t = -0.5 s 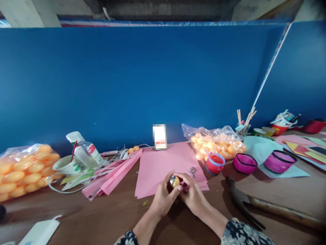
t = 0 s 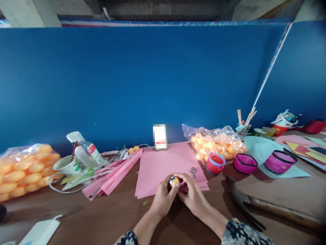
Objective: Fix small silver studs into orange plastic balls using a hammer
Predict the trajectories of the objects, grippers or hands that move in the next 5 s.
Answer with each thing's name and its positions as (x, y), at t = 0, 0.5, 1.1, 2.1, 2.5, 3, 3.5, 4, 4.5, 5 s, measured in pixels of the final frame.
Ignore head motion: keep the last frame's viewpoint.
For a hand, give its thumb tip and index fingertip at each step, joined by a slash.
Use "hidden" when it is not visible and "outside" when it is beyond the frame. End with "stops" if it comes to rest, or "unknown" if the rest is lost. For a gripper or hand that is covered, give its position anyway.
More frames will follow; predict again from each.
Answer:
left hand: (180, 182)/(181, 176) (180, 183)/(178, 171) (178, 181)/(176, 170) (179, 183)/(179, 174) stops

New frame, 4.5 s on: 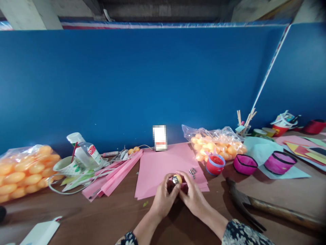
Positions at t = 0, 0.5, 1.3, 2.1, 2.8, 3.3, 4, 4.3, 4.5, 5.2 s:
orange plastic ball with silver studded cap: (177, 180) (176, 180) (177, 176) (180, 180) (186, 178) (185, 179) (185, 180) (186, 180) (187, 178) (182, 165)
left hand: (179, 185)/(178, 177) (181, 185)/(177, 175) (176, 181)/(176, 173) (183, 189)/(178, 182) (177, 183)/(177, 179) (176, 184)/(176, 179) (174, 183)/(174, 177) (163, 196)/(165, 184) (163, 195)/(165, 187) (163, 176)/(165, 176)
right hand: (178, 186)/(177, 173) (179, 187)/(176, 175) (180, 183)/(179, 171) (180, 184)/(179, 173) (185, 178)/(183, 177) (181, 181)/(182, 173) (180, 182)/(181, 177) (181, 181)/(183, 176) (182, 180)/(184, 177) (180, 166)/(180, 165)

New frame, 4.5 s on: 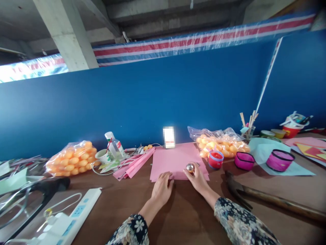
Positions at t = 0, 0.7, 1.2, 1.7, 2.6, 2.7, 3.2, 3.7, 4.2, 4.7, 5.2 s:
orange plastic ball with silver studded cap: (190, 168) (186, 158) (182, 161) (178, 163) stops
left hand: (171, 180)/(172, 175) (171, 166)/(173, 167) (178, 167)/(179, 163) (177, 169)/(177, 162) (177, 166)/(177, 161) (176, 165)/(177, 161) (177, 166)/(176, 162) (175, 166)/(175, 165) (175, 165)/(174, 161) (175, 166)/(176, 165) (175, 166)/(174, 162)
right hand: (186, 169)/(188, 168) (184, 158)/(185, 158) (181, 163)/(181, 159) (178, 164)/(178, 162) stops

